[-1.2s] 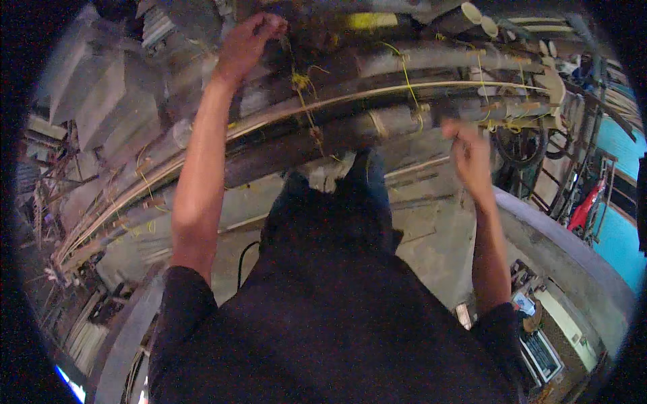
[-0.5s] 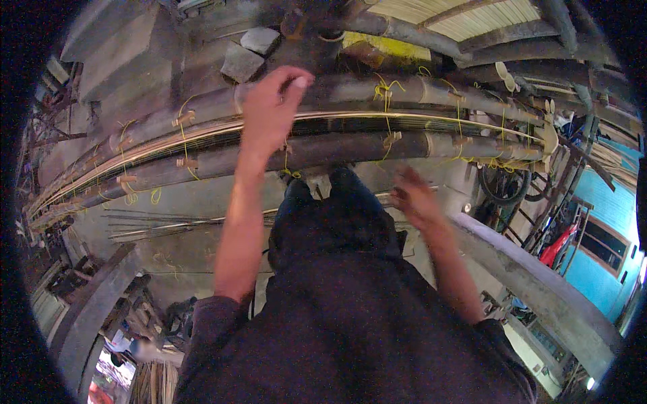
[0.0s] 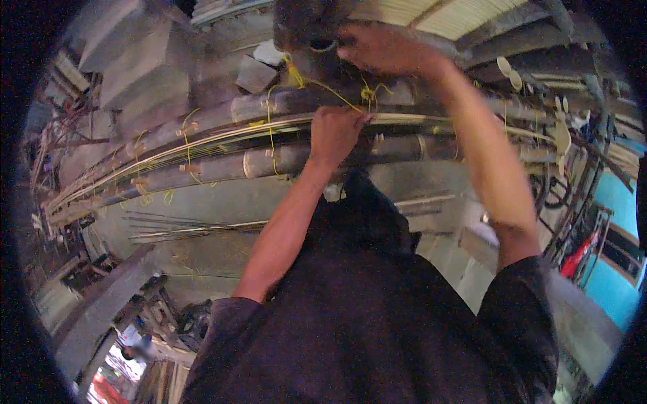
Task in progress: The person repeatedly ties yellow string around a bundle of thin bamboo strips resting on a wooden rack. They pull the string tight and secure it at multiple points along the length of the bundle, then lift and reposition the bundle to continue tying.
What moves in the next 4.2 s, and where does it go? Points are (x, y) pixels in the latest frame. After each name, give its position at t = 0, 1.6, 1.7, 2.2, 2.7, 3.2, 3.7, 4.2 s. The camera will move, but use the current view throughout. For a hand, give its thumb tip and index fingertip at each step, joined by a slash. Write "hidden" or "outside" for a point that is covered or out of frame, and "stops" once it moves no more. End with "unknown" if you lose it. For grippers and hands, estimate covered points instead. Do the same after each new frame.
yellow string: (354, 106) (363, 116) stops
yellow string: (271, 129) (263, 137) (245, 149) (273, 144) (275, 140) (255, 142) stops
yellow string: (187, 146) (187, 146) (187, 146) (187, 146) (187, 146) (187, 146) (171, 154) (198, 159)
left hand: (362, 118)/(355, 118) (271, 130)/(271, 110) (283, 140)/(278, 132) (277, 135)/(276, 135) (275, 74)/(276, 78) (174, 104)/(184, 98) (200, 163)/(199, 151) (201, 156)/(203, 154)
right hand: (337, 66)/(333, 56) (274, 180)/(280, 171) (228, 139)/(235, 123) (266, 195)/(264, 188) (361, 183)/(363, 171) (298, 135)/(302, 131) (153, 171)/(158, 169) (185, 187)/(186, 177)

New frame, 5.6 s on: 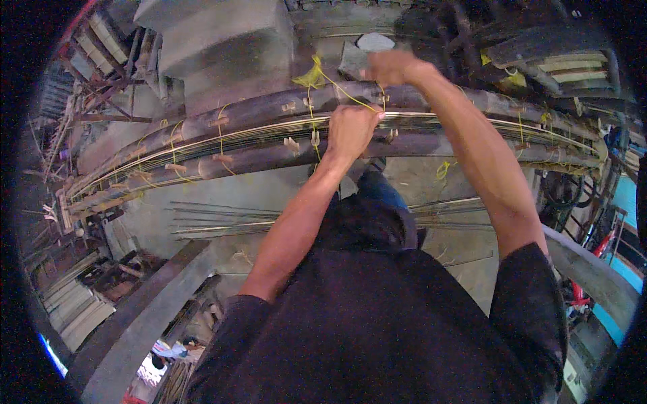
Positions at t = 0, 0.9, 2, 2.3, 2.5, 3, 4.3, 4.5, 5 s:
bundle of thin bamboo strips: (308, 125) (308, 125) (295, 131) (329, 128) (344, 126) (323, 126) stops
yellow string: (362, 103) (382, 127) (380, 116) stops
yellow string: (313, 123) (313, 123) (313, 123) (313, 123) (313, 123) (302, 118) (320, 123) (308, 121) (340, 127)
left hand: (379, 117)/(375, 114) (362, 55)/(357, 59) (341, 51)/(334, 47) (258, 99)/(266, 97) (283, 123)/(291, 122) (311, 134)/(308, 129) (314, 66)/(304, 69) (286, 69)/(285, 66) (204, 124)/(209, 116)
right hand: (360, 56)/(362, 51) (410, 120)/(400, 104) (397, 104)/(399, 104) (418, 110)/(420, 108) (414, 120)/(410, 111) (308, 136)/(305, 129) (348, 159)/(339, 143) (409, 115)/(404, 102) (237, 191)/(238, 190)

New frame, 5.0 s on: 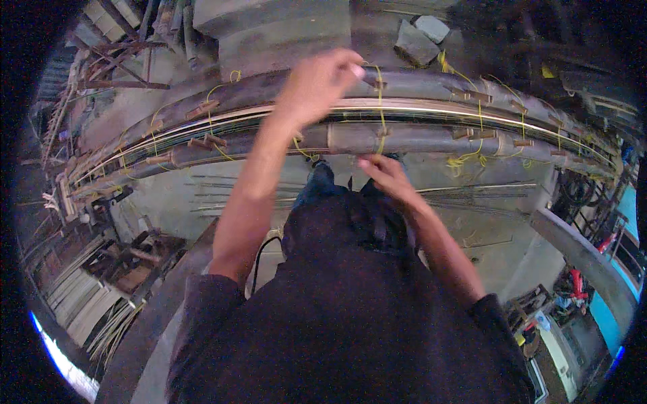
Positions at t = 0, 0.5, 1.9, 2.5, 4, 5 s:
yellow string: (382, 109) (363, 91) hidden (374, 120) stops
yellow string: (299, 147) (299, 147) (266, 116) (274, 164) (271, 101) (271, 125)
yellow string: (210, 126) (210, 126) (210, 126) (210, 126) (210, 126) (189, 148)
left hand: (352, 76)/(350, 68) (375, 111)/(366, 112) (274, 111)/(276, 102) (287, 113)/(282, 108) (290, 111)/(281, 119) (212, 146)/(216, 137)
right hand: (371, 167)/(366, 166) (362, 41)/(359, 24) (267, 142)/(278, 132) (245, 131)/(244, 120) (269, 99)/(279, 110) (231, 189)/(223, 184)

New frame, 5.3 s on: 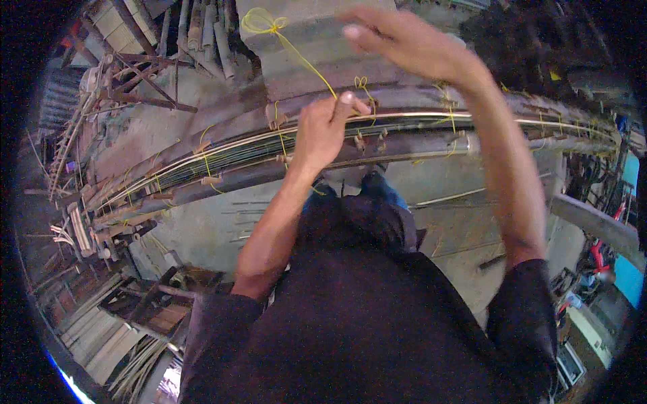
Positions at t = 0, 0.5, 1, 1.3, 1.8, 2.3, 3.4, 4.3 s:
yellow string: (332, 91) (375, 117) (386, 113) stops
yellow string: (280, 136) (280, 136) (280, 136) (280, 136) (306, 130) (305, 128) (305, 137) hidden
yellow string: (205, 160) (205, 160) (205, 160) (205, 160) (205, 160) (205, 160) (205, 160) (181, 158)
left hand: (358, 95)/(365, 113) (384, 47)/(371, 69) (311, 42)/(310, 47) (263, 68)/(272, 69) (311, 131)/(311, 120) (314, 130)/(313, 118) (306, 96)/(306, 107) (238, 140)/(238, 130)
right hand: (348, 57)/(346, 45) (348, 186)/(348, 184) (425, 114)/(416, 116) (422, 128)/(418, 122) (291, 124)/(286, 119) (332, 130)/(340, 121) (289, 201)/(288, 195) (153, 148)/(163, 138)

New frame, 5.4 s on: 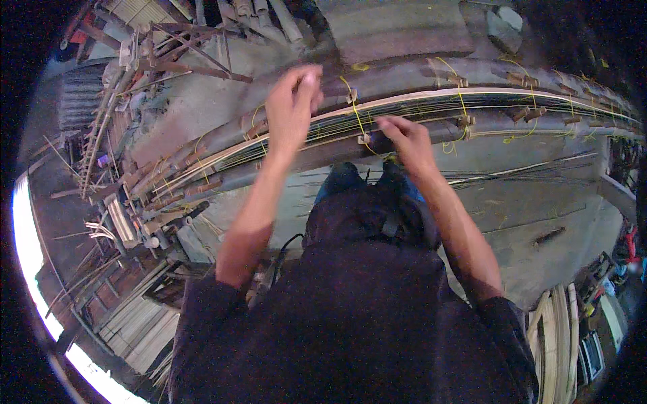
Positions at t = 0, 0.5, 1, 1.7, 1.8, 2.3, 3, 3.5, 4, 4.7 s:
yellow string: (258, 136) (258, 136) (258, 136) (226, 140) (231, 136) (256, 152) stops
left hand: (315, 75)/(321, 73) (354, 123)/(353, 129) (292, 212)/(294, 205) (277, 138)/(273, 136) (276, 136)/(272, 135) (240, 106)/(244, 114) (183, 126)/(192, 116) (203, 162)/(206, 159) (176, 172)/(190, 171) (157, 168)/(164, 164)
right hand: (383, 126)/(379, 124) (380, 120)/(377, 121) (354, 187)/(354, 181) (248, 87)/(262, 82) (243, 90)/(255, 86) (261, 205)/(271, 202) (238, 215)/(245, 200) (152, 166)/(155, 155) (215, 221)/(209, 216) (188, 219)/(190, 215)

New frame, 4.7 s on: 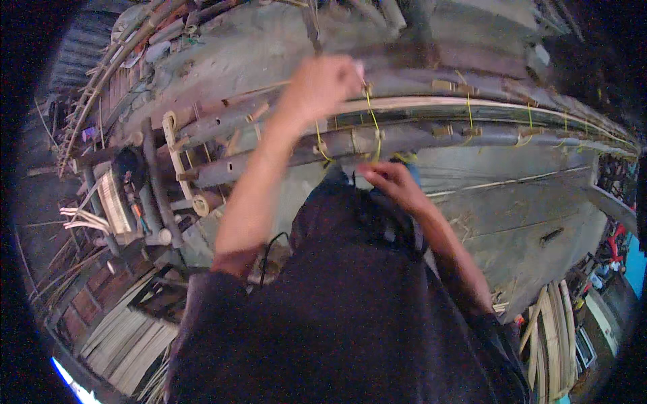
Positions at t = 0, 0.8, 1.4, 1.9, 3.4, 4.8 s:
yellow string: (374, 119) (363, 127) (367, 108) (358, 111) (358, 111) hidden
yellow string: (319, 139) (319, 139) (319, 139) (319, 139) (305, 130) hidden
left hand: (360, 72)/(354, 76) (357, 106)/(356, 108) (354, 59)/(344, 64) (284, 101)/(288, 91) (290, 81)/(303, 98) (414, 127)/(411, 127)
right hand: (376, 176)/(373, 170) (349, 200)/(338, 188) (443, 142)/(441, 137) (375, 173)/(374, 169) (302, 186)/(286, 173) (431, 225)/(432, 223)

